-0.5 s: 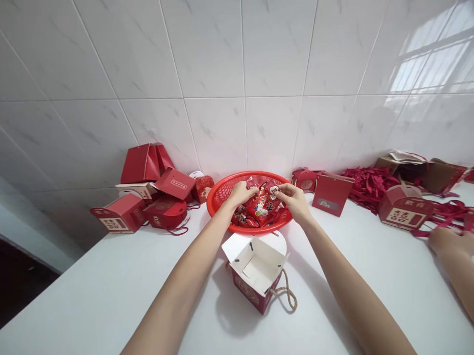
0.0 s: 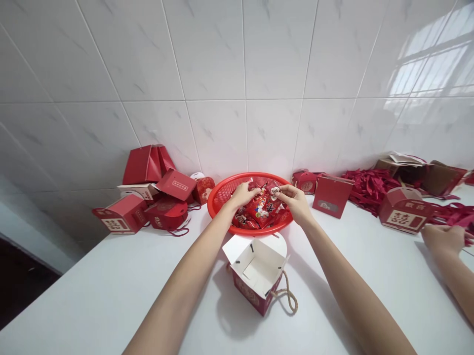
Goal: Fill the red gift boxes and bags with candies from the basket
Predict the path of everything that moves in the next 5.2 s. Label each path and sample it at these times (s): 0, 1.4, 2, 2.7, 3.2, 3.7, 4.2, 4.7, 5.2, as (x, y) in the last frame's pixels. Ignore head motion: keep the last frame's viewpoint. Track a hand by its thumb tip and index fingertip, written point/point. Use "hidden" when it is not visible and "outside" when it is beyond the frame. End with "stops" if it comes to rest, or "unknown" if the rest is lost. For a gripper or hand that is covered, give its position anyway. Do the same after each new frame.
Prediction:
dark red snack packet: (276, 198) (269, 195) (305, 176) (313, 171) (308, 173) (311, 174) (296, 183) (289, 187) (289, 194)
left hand: (262, 190)/(257, 191) (245, 193)/(241, 203) (254, 212)/(254, 215) (254, 221)/(264, 211) (254, 227)/(263, 226) (262, 211)/(266, 197) (255, 207)/(258, 193) (247, 201)/(249, 187) (255, 226)/(264, 226)
right hand: (273, 193)/(277, 193) (270, 187)/(272, 186) (309, 168)/(310, 166) (316, 168)/(316, 164) (313, 170)/(311, 167) (315, 171)/(313, 167) (299, 173)/(299, 173) (294, 178)/(293, 178) (288, 180)/(286, 180)

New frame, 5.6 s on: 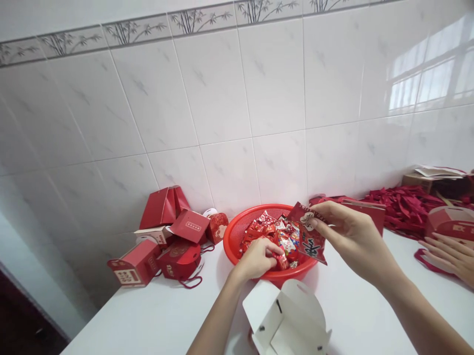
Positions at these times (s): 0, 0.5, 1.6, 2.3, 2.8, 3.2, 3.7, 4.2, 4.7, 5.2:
dark red snack packet: (309, 233) (304, 229) (285, 237) (285, 233) (296, 227) (290, 234) (284, 285) (295, 340) stops
small red and gold candy: (281, 260) (278, 252) (275, 243) (272, 238) (275, 236) (276, 244) (275, 245) (283, 246) outside outside
left hand: (272, 261)/(287, 255) (282, 253)/(280, 247) (286, 250)/(281, 248) (280, 241)/(277, 234) (274, 238)/(270, 223) (273, 241)/(277, 239) (274, 243)/(277, 240) (279, 245)/(278, 234) (260, 242)/(263, 238) (253, 261)/(266, 253)
right hand: (307, 216)/(304, 218) (309, 217)/(307, 220) (288, 227)/(286, 227) (290, 228)/(288, 223) (302, 222)/(298, 215) (294, 226)/(291, 220) (285, 278)/(273, 277) (288, 250)/(283, 232) (293, 277)/(278, 275) (290, 249)/(280, 244)

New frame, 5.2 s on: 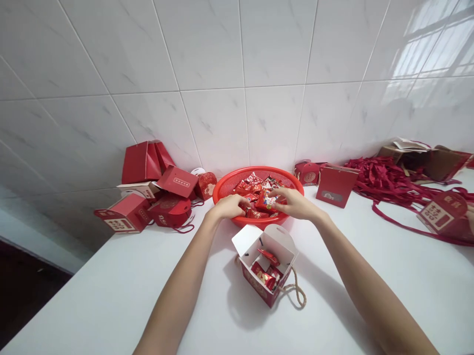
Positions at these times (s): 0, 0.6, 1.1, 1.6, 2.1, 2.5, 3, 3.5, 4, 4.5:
orange-red wrapped candy: hidden hidden hidden hidden hidden (265, 188) (261, 190) (252, 204) (253, 208) (255, 211)
left hand: (240, 214)/(251, 209) (249, 218)/(255, 214) (248, 215)/(248, 217) (252, 196)/(249, 200) (252, 186)/(257, 185) (258, 194)/(265, 192) (255, 193)/(256, 189) (249, 204)/(251, 189) (256, 209)/(255, 200) (252, 210)/(254, 202)
right hand: (273, 204)/(265, 201) (262, 215)/(256, 215) (270, 194)/(262, 194) (263, 193)/(262, 198) (266, 187)/(265, 186) (271, 183)/(271, 178) (260, 184)/(258, 192) (257, 200)/(258, 194) (252, 213)/(253, 210) (256, 213)/(256, 211)

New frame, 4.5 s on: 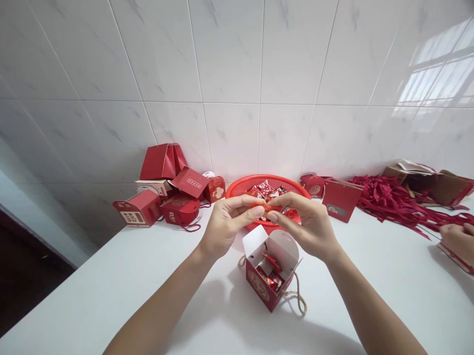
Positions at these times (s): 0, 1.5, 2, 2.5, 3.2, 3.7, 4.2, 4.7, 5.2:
orange-red wrapped candy: (267, 210) (265, 205) (266, 206) (266, 210) (269, 215) (270, 272) (270, 272) hidden hidden
left hand: (264, 209)/(266, 203) (258, 198)/(258, 196) (261, 201)/(264, 199) (267, 209)/(270, 206) (267, 208)/(272, 210) (266, 219)/(268, 216) (264, 242)/(267, 235) (276, 273)/(278, 260) (277, 262)/(275, 255)
right hand: (268, 213)/(267, 211) (264, 212)/(273, 223) (270, 213)/(275, 222) (269, 212)/(274, 218) (276, 208)/(281, 217) (273, 228)/(277, 235) (291, 264)/(280, 231) (283, 255)/(279, 243) (287, 253)/(277, 249)

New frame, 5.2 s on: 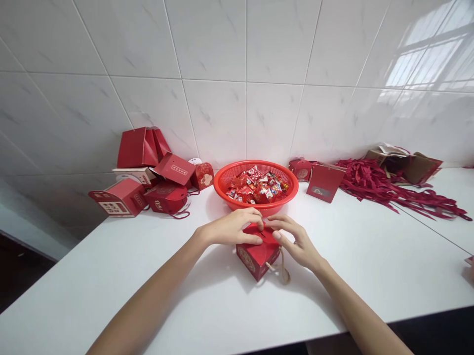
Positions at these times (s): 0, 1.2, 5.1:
red gift box with rope handle: (258, 251) (268, 248) (305, 180)
left hand: (264, 240)/(262, 235) (266, 209)/(266, 196) unknown
right hand: (273, 232)/(264, 229) (288, 219)/(288, 205) (300, 186)/(303, 170)

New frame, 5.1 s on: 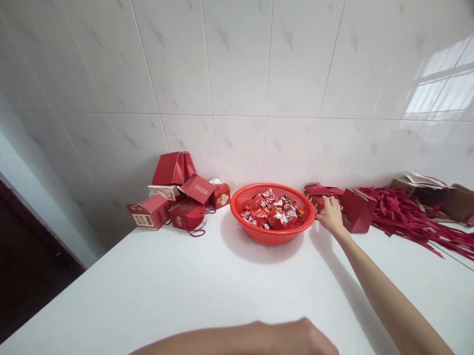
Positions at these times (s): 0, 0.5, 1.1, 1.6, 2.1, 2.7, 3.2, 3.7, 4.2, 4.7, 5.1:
red gift box with arched flaps: (197, 188) (198, 189) (201, 197) (275, 279) (263, 288) (268, 287) (269, 290) (273, 270) stops
right hand: (317, 212)/(320, 196) (321, 235)/(315, 229) (315, 238)/(308, 235) (290, 270)/(281, 251) (267, 292)/(255, 274) (291, 288)/(296, 279) (298, 319)/(279, 259) (293, 289)/(283, 250) (284, 217)/(283, 218) (276, 230)/(272, 220) (268, 216)/(273, 219)

